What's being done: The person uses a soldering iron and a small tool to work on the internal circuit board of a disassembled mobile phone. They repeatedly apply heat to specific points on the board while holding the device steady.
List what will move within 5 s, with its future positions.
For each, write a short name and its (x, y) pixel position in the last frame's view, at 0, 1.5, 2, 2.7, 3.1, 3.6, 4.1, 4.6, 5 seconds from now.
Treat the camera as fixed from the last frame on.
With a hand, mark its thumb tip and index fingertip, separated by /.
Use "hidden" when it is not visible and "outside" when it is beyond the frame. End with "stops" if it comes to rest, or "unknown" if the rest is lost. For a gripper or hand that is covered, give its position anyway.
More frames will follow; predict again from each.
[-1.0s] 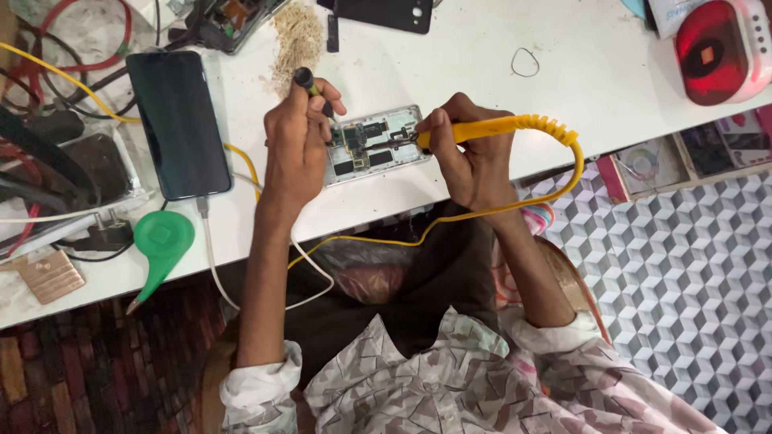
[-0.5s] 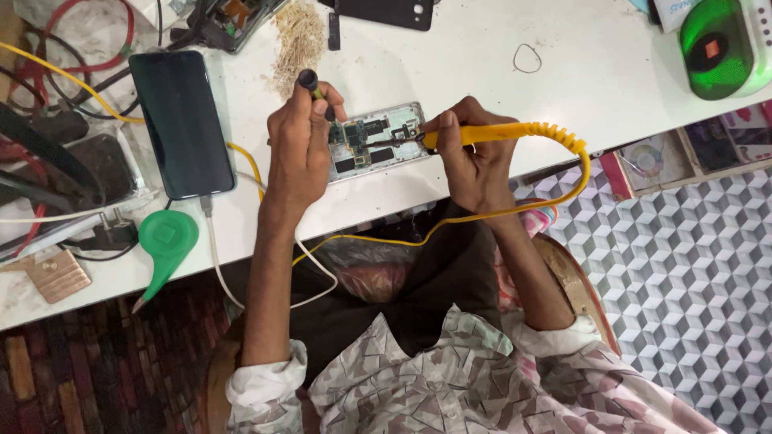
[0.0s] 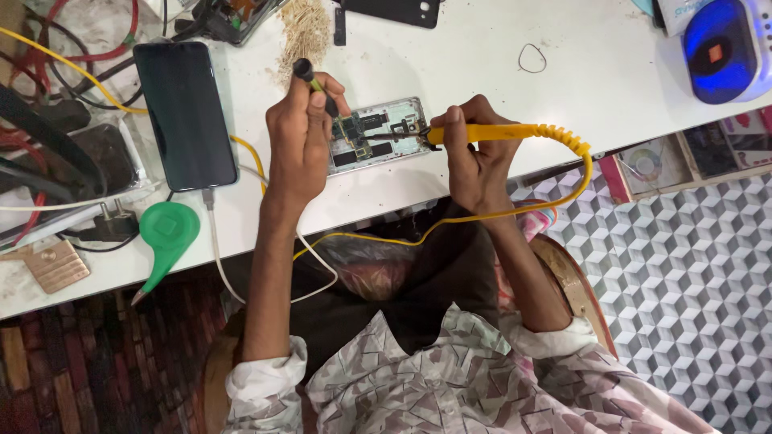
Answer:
yellow soldering iron: (473, 133) (412, 78) (414, 75) (409, 72) (407, 61) (373, 64) (421, 92) (442, 133) (494, 102)
black and green screwdriver: (321, 94) (321, 72) stops
left hand: (319, 86)/(340, 88) (317, 121)/(343, 79) (373, 64)/(388, 21) (428, 63)/(415, 48) (425, 61)/(411, 45) (388, 38)/(390, 52) (417, 100)/(430, 76) (429, 177)/(484, 146) (304, 131)/(339, 83)
right hand: (451, 107)/(442, 129) (388, 68)/(403, 96) (384, 74)/(402, 102) (518, 110)/(565, 65) (720, 61)/outside (710, 55)/outside (475, 137)/(521, 99) (414, 144)/(440, 117) (496, 101)/(501, 85)

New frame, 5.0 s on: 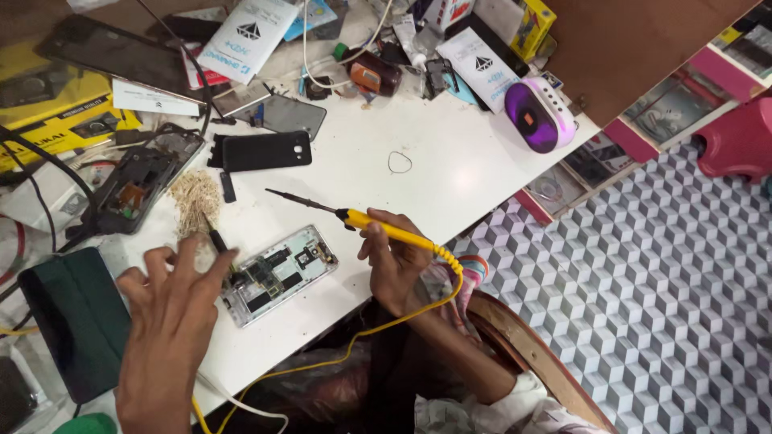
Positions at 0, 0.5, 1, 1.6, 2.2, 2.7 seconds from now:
yellow soldering iron: (368, 223) (365, 225) (375, 238) (360, 231) (371, 231) (370, 226)
black and green screwdriver: (218, 242) (216, 247) (153, 260) (146, 277) (192, 268) (194, 260)
left hand: (210, 303)/(230, 254) (208, 287)/(226, 255) (141, 253)/(140, 251) (121, 270)/(137, 268) (172, 261)/(157, 244) (178, 256)/(168, 246)
right hand: (369, 222)/(368, 209) (364, 227)/(364, 213) (394, 212)/(374, 227) (384, 210)/(367, 222) (398, 208)/(380, 218) (395, 209)/(378, 218)

